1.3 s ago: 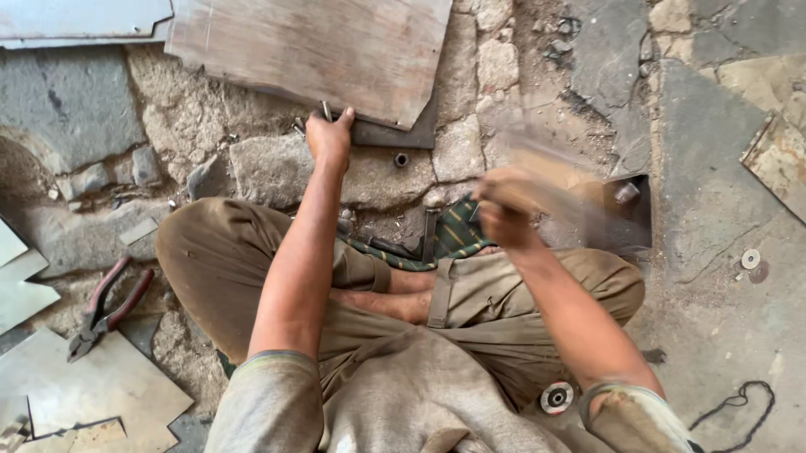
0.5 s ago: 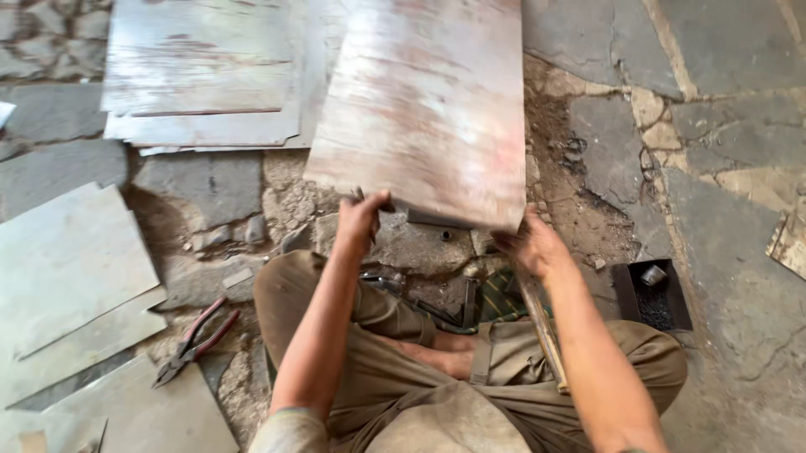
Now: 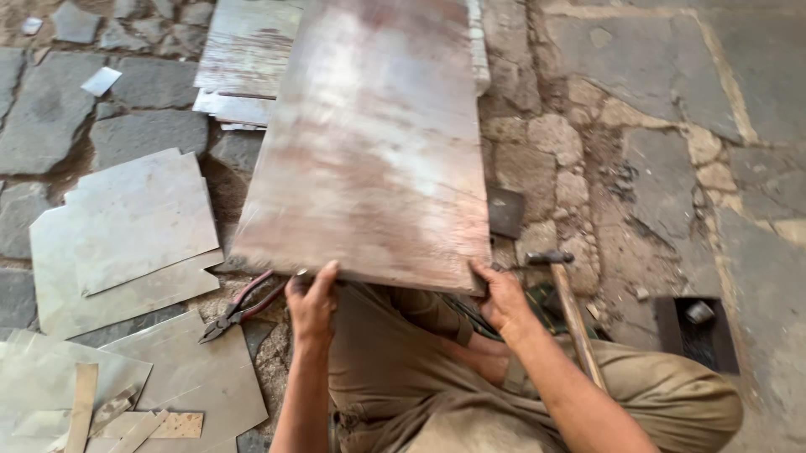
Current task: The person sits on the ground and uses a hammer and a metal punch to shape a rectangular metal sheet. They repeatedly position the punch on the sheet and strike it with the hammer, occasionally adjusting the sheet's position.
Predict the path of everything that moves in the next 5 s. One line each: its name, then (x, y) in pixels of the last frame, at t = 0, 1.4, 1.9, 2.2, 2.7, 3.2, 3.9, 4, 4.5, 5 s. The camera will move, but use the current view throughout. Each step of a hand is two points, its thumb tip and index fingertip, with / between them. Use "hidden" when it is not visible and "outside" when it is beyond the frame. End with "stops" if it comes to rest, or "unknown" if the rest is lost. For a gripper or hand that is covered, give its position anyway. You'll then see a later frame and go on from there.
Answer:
ball-peen hammer with wooden handle: (570, 312) (571, 289) (572, 318) (556, 325) (558, 317) (556, 308) (591, 309) (633, 310) (633, 317) (591, 237)
large rusty metal sheet: (371, 145) (345, 102) stops
grey notched metal sheet: (141, 220) (139, 228) (127, 306) (92, 285) (391, 129) (439, 176) (440, 171) stops
pale shiny notched metal sheet: (94, 283) (94, 283) (96, 357) (213, 279) stops
thin metal punch: (302, 276) hidden (153, 359) (13, 316) (343, 175) (392, 215) (403, 258) hidden hidden hidden
small dark metal block: hidden hidden hidden hidden hidden hidden (561, 292) (561, 292) (523, 279) (486, 207)
left hand: (331, 262)/(328, 268) (201, 237)/(206, 241) (164, 337)/(169, 339) (249, 291)/(245, 296) (396, 198)/(381, 204) (405, 221)/(399, 219) (408, 272)/(403, 261) (433, 287)/(440, 270) (499, 290)/(504, 270) (470, 232)/(470, 200)
right hand: (476, 258)/(470, 255) (555, 310)/(579, 295) (558, 315)/(561, 310) (540, 314)/(548, 317) (539, 312)/(539, 306) (538, 304)/(538, 302) (579, 318)/(574, 313) (608, 331)/(607, 322) (607, 333)/(621, 315) (548, 267)/(555, 263)

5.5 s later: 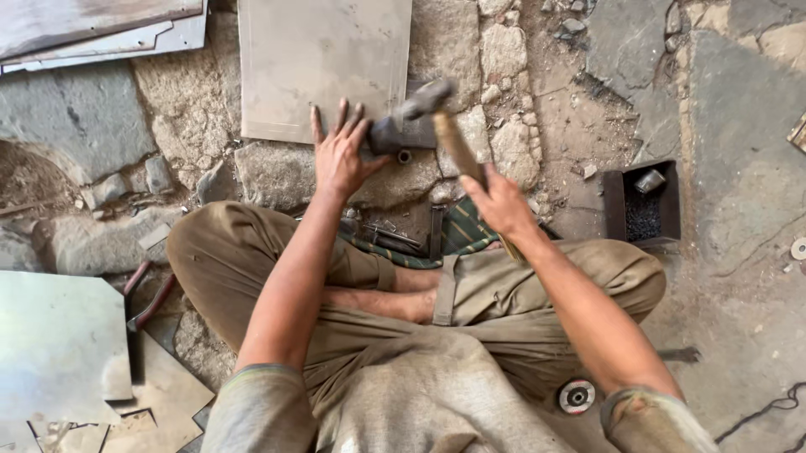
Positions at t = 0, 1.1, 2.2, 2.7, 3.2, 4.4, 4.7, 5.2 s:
ball-peen hammer with wooden handle: (461, 154) (563, 111) (457, 142) (530, 230) (520, 223) (519, 216) (520, 223) (516, 224)
grey notched metal sheet: (324, 65) (300, 110) (304, 119) (305, 126) (299, 136) (379, 94) stops
small dark metal block: (384, 135) (407, 107) (406, 110) (427, 186) stops
thick dark metal punch: (393, 240) (393, 240) (393, 240) (393, 240) (393, 240) (413, 257) (395, 244) (368, 232)
left hand: (390, 165)/(366, 121) (411, 134)/(392, 88) (417, 136)/(395, 91) (335, 199)/(304, 191) (309, 171)/(239, 180) (400, 252)/(400, 247) (393, 240)/(388, 227) (369, 241)/(370, 213)
right hand: (468, 183)/(476, 181) (523, 188)/(522, 174) (467, 169)/(481, 166) (527, 209)/(514, 229) (517, 210)/(509, 225) (510, 210)/(505, 222) (511, 214)/(505, 223) (511, 214)/(502, 216)

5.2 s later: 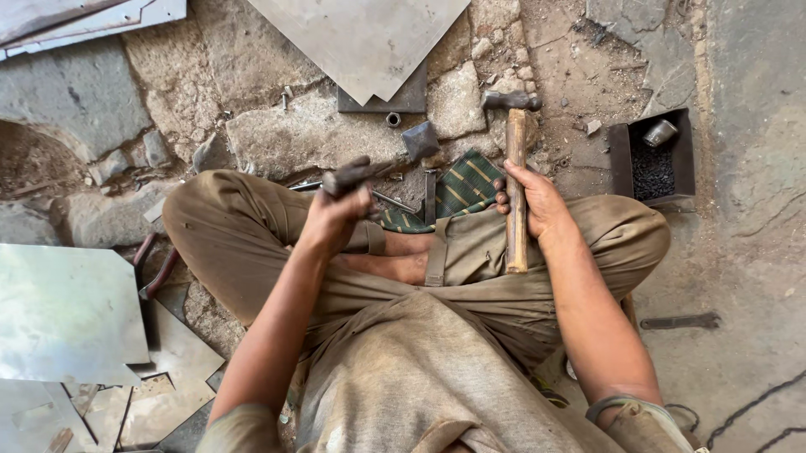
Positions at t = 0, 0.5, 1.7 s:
ball-peen hammer with wooden handle: (516, 176) (526, 179) (506, 141)
thick dark metal punch: (350, 175) (351, 52) (364, 46)
left hand: (359, 191)/(362, 164) (366, 52)/(352, 44) (392, 58)/(376, 40)
right hand: (511, 165)/(502, 168) (509, 181)/(510, 179) (497, 165)/(499, 160)

